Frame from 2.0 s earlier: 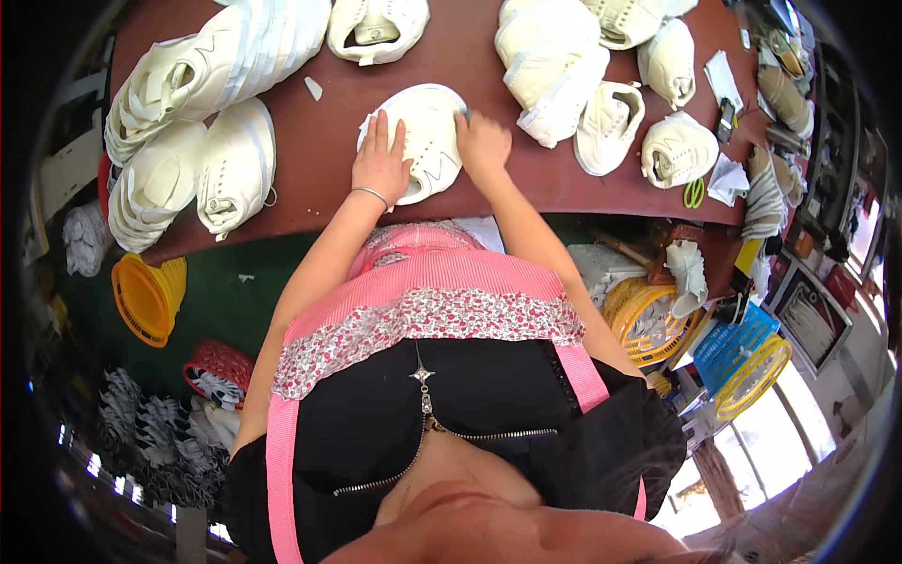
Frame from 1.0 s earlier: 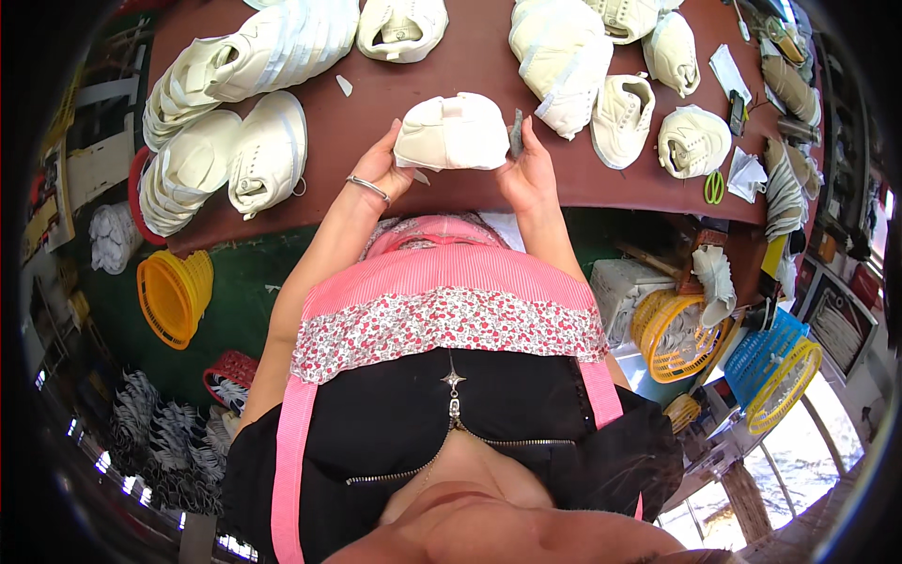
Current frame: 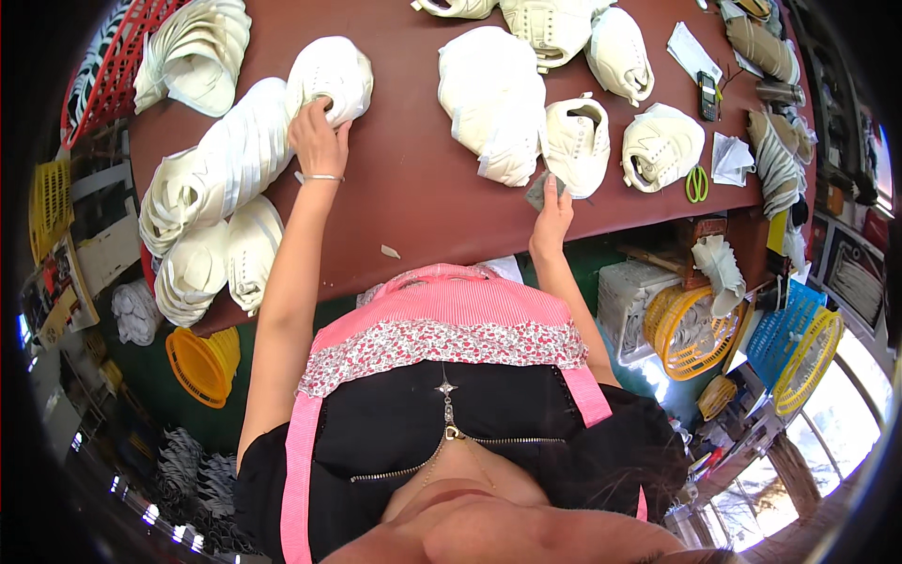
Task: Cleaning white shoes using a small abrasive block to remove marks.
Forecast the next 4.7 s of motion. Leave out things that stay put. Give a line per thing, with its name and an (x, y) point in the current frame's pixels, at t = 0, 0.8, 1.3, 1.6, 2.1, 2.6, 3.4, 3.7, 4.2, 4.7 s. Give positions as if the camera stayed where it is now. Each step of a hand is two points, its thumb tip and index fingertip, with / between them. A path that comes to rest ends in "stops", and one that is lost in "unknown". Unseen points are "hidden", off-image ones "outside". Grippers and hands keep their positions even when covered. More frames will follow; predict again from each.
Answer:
small grey abrasive block: (543, 190) (504, 91) (407, 199) (447, 148) (488, 189) (472, 209) (468, 209) (469, 207) (418, 169) (386, 180)
stack of white shoe uppers: (492, 102) (464, 94) (422, 182) (424, 188) (415, 186) (412, 185) (410, 184) (410, 184) (403, 177) (407, 173)
left hand: (350, 117)/(335, 102) (443, 78)/(414, 79) (394, 193)/(393, 184) (393, 187)/(393, 179) (373, 183)/(374, 182) (412, 268)/(404, 252) (316, 140)/(311, 123) (397, 239)/(387, 225) (417, 243)/(388, 187) (418, 236)/(389, 190)
right hand: (551, 179)/(546, 172) (517, 76)/(501, 74) (406, 203)/(419, 199) (443, 154)/(460, 153) (482, 185)/(479, 193) (479, 199)/(463, 199) (473, 198)/(461, 198) (472, 197)/(458, 198) (412, 179)/(417, 172) (391, 189)/(396, 183)

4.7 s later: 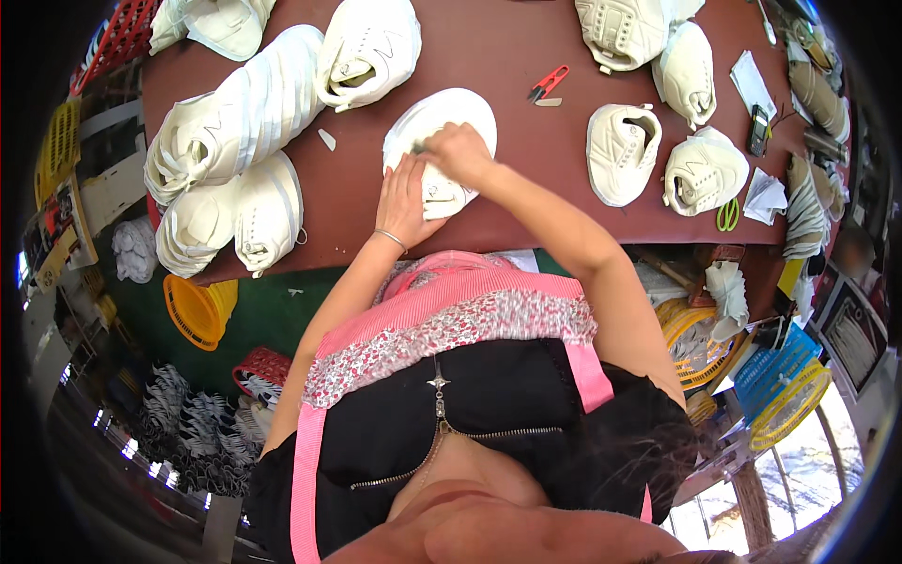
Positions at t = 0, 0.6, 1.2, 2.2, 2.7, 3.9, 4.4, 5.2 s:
small grey abrasive block: (419, 147) (499, 129) (500, 131) (436, 33) (491, 94) (491, 192) (495, 192) (513, 175)
left hand: (443, 211)/(421, 159) (441, 211)/(421, 158) (443, 210)/(421, 149) (384, 96)/(358, 42) (382, 91)/(356, 38) (398, 219)/(401, 204) (412, 225)/(407, 198) (362, 129)/(355, 110)
right hand: (423, 158)/(429, 152) (496, 139)/(506, 137) (487, 133)/(501, 141) (416, 33)/(432, 39) (478, 97)/(488, 109) (500, 182)/(477, 176) (497, 186)/(481, 185) (514, 168)/(501, 169)

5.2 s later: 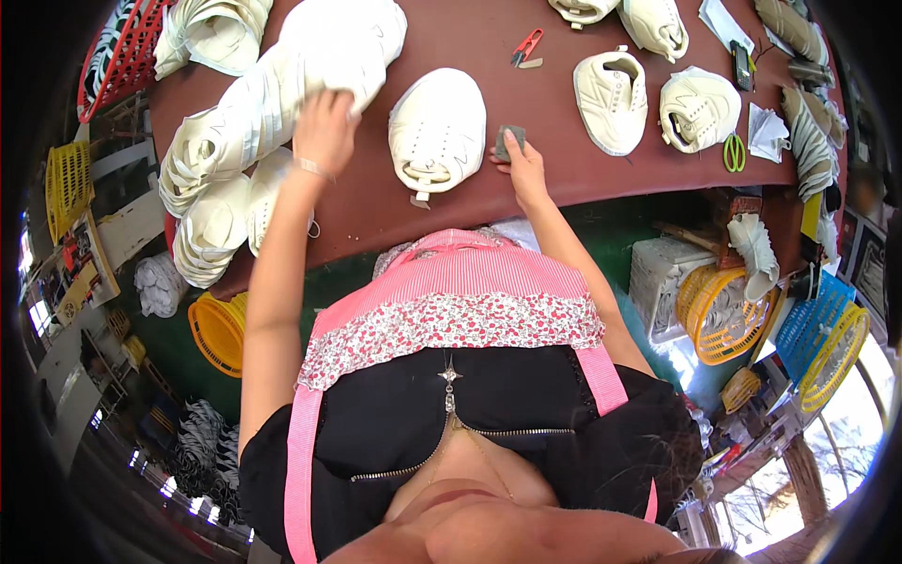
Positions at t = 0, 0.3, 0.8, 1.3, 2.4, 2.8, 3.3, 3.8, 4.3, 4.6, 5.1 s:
small grey abrasive block: (510, 142) (493, 147) (445, 112) (431, 113) (524, 125) (498, 142) (503, 131) (533, 142) (503, 122) (509, 125) (504, 129)
stack of white shoe uppers: (437, 130) (436, 131) (432, 132) (434, 133) (440, 133) (447, 128) (452, 124) (475, 126) (462, 112) (450, 102) (455, 147)
white shoe upper: (333, 59) (356, 42) (356, 42) (356, 42) (356, 42) (356, 42) (356, 42) hidden hidden hidden hidden
left hand: (357, 113)/(348, 97) (375, 87)/(362, 74) (445, 175)/(419, 133) (452, 175)/(418, 138) (432, 179)/(406, 137) (419, 180)/(421, 163) (420, 166)/(408, 149) (340, 65)/(324, 53) (432, 148)/(433, 140) (444, 167)/(439, 150) (464, 218)/(472, 167)
right hand: (509, 134)/(498, 140) (495, 137)/(480, 143) (443, 120)/(455, 117) (430, 118)/(441, 114) (512, 124)/(522, 128) (505, 127)/(485, 125) (512, 117)/(493, 110) (542, 130)/(523, 121) (516, 105)/(489, 94) (524, 108)/(499, 99) (496, 126)/(499, 133)

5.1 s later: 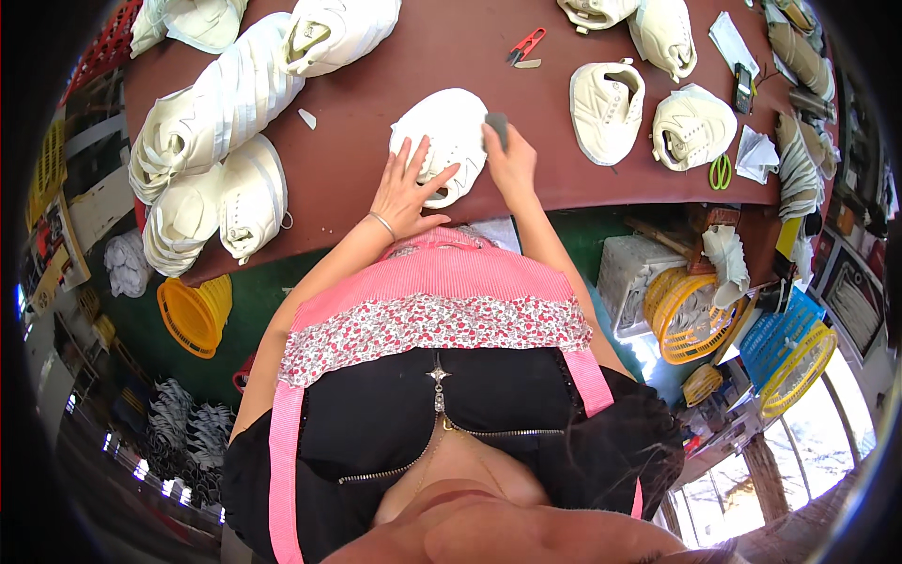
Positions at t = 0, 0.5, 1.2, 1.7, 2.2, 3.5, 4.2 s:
small grey abrasive block: (495, 130) (482, 112) (496, 144) (515, 163) (514, 121) (432, 5) (493, 162)
white shoe upper: (342, 28) (342, 28) (342, 28) (342, 28) (342, 28) (354, 6) (345, 15)
bunch of cream shoe uppers: hidden hidden hidden hidden (212, 19) (191, 152) (191, 152)
left hand: (443, 217)/(458, 167) (452, 205)/(456, 157) (451, 207)/(458, 156) (414, 132)/(408, 99) (184, 70)/(174, 54) (341, 42)/(329, 49) (409, 215)/(419, 194)
right hand: (487, 126)/(489, 132) (469, 116)/(484, 124) (484, 146)/(496, 158) (506, 163)/(516, 173) (506, 117)/(504, 123) (420, 10)/(435, 17) (490, 153)/(479, 156)

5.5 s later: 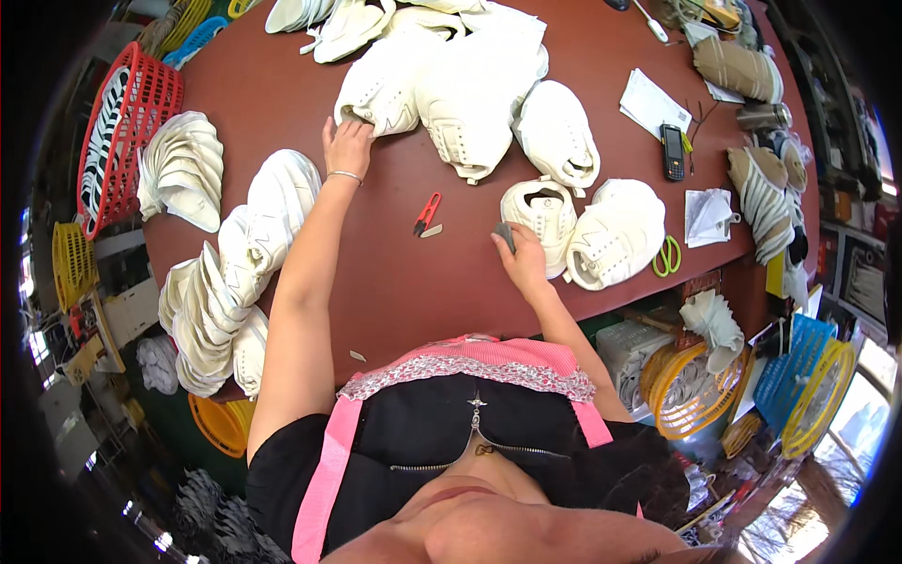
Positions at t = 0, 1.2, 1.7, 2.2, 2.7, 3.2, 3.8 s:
small grey abrasive block: (505, 237) (640, 269) (633, 223) (659, 199) (572, 261) (556, 266) (591, 232)
stack of white shoe uppers: (617, 233) (626, 239) (620, 205) (628, 184) stops
white shoe upper: (381, 89) (419, 91) stops
single white shoe upper: (540, 224) (541, 225) (475, 250) (472, 255) (541, 276) (569, 283) (567, 281)
short stack of white shoe uppers: hidden (621, 251) (616, 215) (624, 194) hidden hidden hidden
nested white shoe uppers: (557, 134) (557, 134) (557, 134) (557, 134) (557, 134) (551, 120) (554, 194)
left hand: (369, 142)/(369, 129) (505, 223)/(534, 211) (481, 289)/(455, 278) (487, 293)/(466, 282) (538, 319)/(536, 299) (539, 171)/(546, 153) (519, 256)/(529, 244)
right hand: (496, 237)/(505, 236) (642, 264)/(640, 258) (633, 221)/(633, 213) (657, 194)/(658, 190) (565, 265)/(566, 259) (553, 273)/(562, 269) (587, 238)/(596, 236)

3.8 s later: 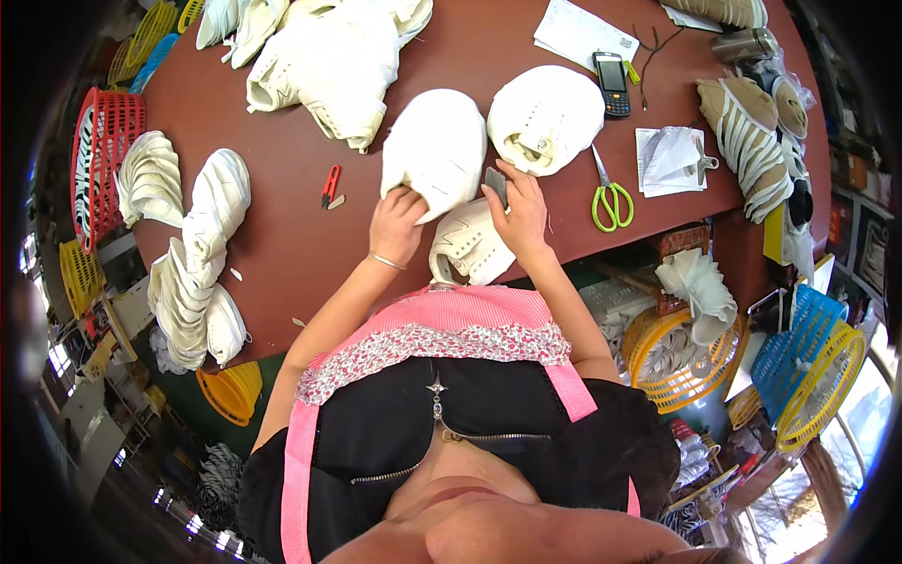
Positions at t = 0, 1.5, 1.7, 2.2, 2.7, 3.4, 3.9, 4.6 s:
small grey abrasive block: (495, 185) (446, 186) (440, 192) (444, 200) (380, 208) (327, 244) (404, 235) (414, 220)
nested white shoe uppers: (434, 149) (392, 189) (408, 203) (394, 196) (339, 215) (290, 278) (332, 239) (331, 241)
white shoe upper: hidden hidden (355, 145) (452, 67) stops
white shoe upper: hidden hidden hidden hidden (315, 244) (283, 289) (276, 270) (286, 278)
left hand: (418, 218)/(426, 205) (381, 259)/(371, 249) (365, 211)/(354, 198) (406, 257)/(388, 242) (323, 278)/(320, 267) (258, 291)/(271, 278) (305, 309)/(304, 301) (311, 317)/(305, 311)
right hand: (489, 192)/(501, 188) (443, 177)/(433, 179) (433, 187)/(426, 189) (440, 191)/(427, 194) (377, 199)/(363, 202) (325, 238)/(313, 235) (396, 229)/(399, 222) (408, 215)/(410, 213)

